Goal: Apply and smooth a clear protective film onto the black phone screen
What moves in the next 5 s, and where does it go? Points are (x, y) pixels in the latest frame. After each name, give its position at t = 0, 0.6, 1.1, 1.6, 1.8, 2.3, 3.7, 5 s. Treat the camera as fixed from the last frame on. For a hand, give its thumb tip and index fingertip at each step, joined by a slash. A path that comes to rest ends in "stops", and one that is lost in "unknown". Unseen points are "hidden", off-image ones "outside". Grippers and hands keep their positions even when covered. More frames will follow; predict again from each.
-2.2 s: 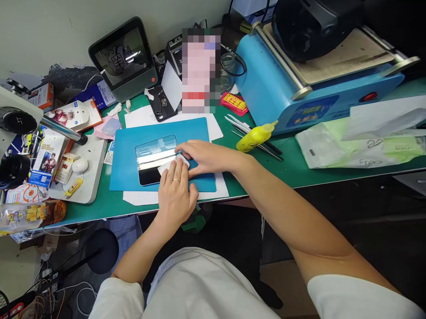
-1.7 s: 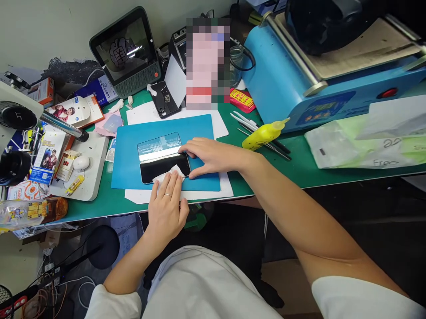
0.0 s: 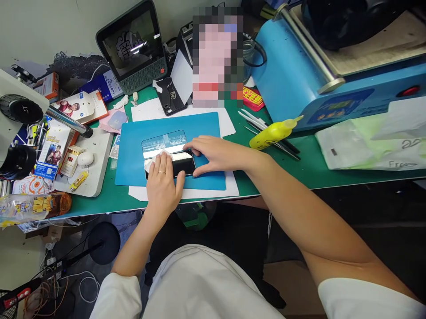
white cleaning wipe: (162, 153) (172, 159) (180, 167) (166, 171) (155, 172) (147, 167) (180, 169) (148, 164)
left hand: (180, 172)/(170, 155) (205, 170)/(192, 152) (205, 188)/(196, 165) (179, 195)/(177, 171) (166, 195)/(164, 173) (166, 185)/(156, 164) (201, 194)/(194, 169) (169, 182)/(154, 164)
right hand: (187, 176)/(182, 155) (189, 171)/(174, 146) (189, 175)/(175, 148) (190, 177)/(178, 155) (190, 177)/(179, 155) (190, 177)/(180, 156) (191, 177)/(183, 156) (191, 176)/(185, 157)

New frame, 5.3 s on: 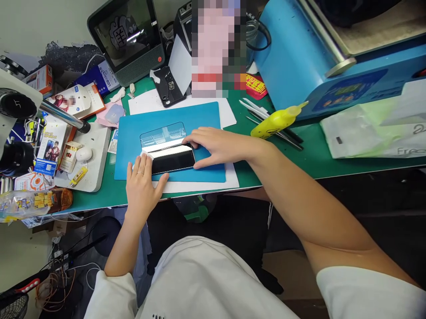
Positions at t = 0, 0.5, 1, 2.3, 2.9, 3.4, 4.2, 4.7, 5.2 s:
white cleaning wipe: (144, 156) (175, 160) (173, 161) (181, 155) (176, 144) (148, 152) (149, 169) (178, 160) (178, 150)
left hand: (166, 175)/(153, 157) (193, 183)/(188, 161) (183, 183)/(186, 163) (190, 172)/(194, 156) (183, 160)/(182, 146) (159, 168)/(154, 154) (169, 190)/(160, 169) (198, 181)/(190, 160) (203, 169)/(193, 147)
right hand: (191, 169)/(183, 151) (191, 168)/(182, 150) (191, 167)/(182, 148) (190, 166)/(182, 148) (191, 168)/(176, 138) (191, 171)/(181, 149) (188, 171)/(180, 148) (189, 167)/(179, 147) (192, 158)/(177, 142)

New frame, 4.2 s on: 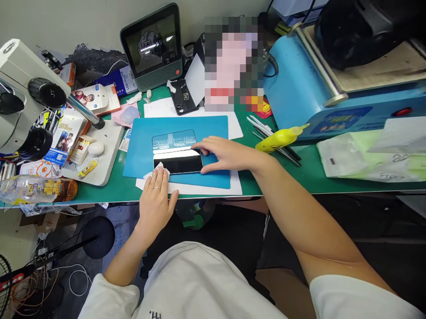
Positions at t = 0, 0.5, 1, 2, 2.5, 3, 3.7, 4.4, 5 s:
white cleaning wipe: (158, 167) (186, 162) (188, 153) (184, 165) (162, 174) (164, 163) (192, 150) (171, 171) (145, 151)
left hand: (175, 190)/(169, 169) (205, 185)/(198, 164) (211, 173)/(202, 152) (190, 186)/(195, 167) (165, 185)/(165, 166) (164, 169)/(160, 155) (214, 166)/(202, 150) (172, 179)/(175, 168) (137, 147)/(145, 137)
right hand: (197, 173)/(189, 152) (198, 170)/(188, 151) (201, 162)/(187, 146) (200, 149)/(187, 147) (199, 172)/(190, 153) (198, 172)/(190, 152) (200, 169)/(188, 145) (198, 173)/(189, 147) (195, 148)/(185, 126)

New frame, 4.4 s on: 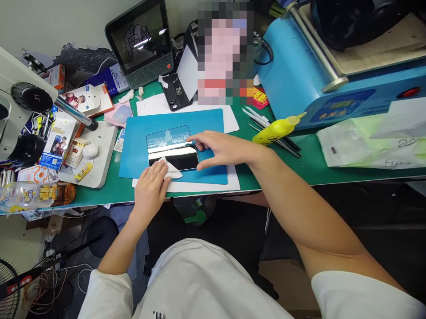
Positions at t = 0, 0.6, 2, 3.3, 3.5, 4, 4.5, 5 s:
white cleaning wipe: (167, 170) (141, 150) (139, 159) (128, 153) stops
clear screen protector film: (168, 136) (167, 140) (170, 140) (174, 156) stops
left hand: (167, 178)/(170, 167) (132, 148)/(139, 138) (153, 144)/(153, 151) (167, 168)/(166, 157) stops
right hand: (193, 171)/(184, 145) (189, 145)/(178, 123) (186, 134)/(186, 139) (193, 166)/(185, 146) (194, 168)/(185, 146) (195, 170)/(186, 149) stops

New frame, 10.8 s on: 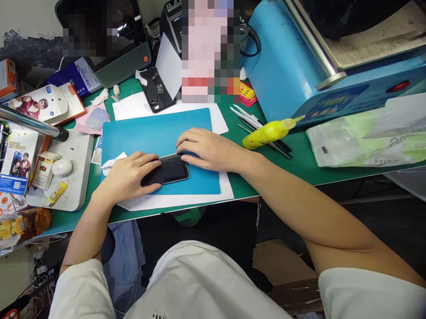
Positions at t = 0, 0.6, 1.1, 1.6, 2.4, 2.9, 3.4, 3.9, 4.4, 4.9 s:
right hand: (180, 157)/(177, 157) (182, 158)/(178, 157) (187, 152)/(187, 159) (185, 153)/(185, 158) (184, 182)/(174, 157) (184, 181)/(175, 157) (182, 171)/(176, 158) (178, 152)/(178, 155) (179, 159)/(181, 163) (180, 160)/(182, 164)

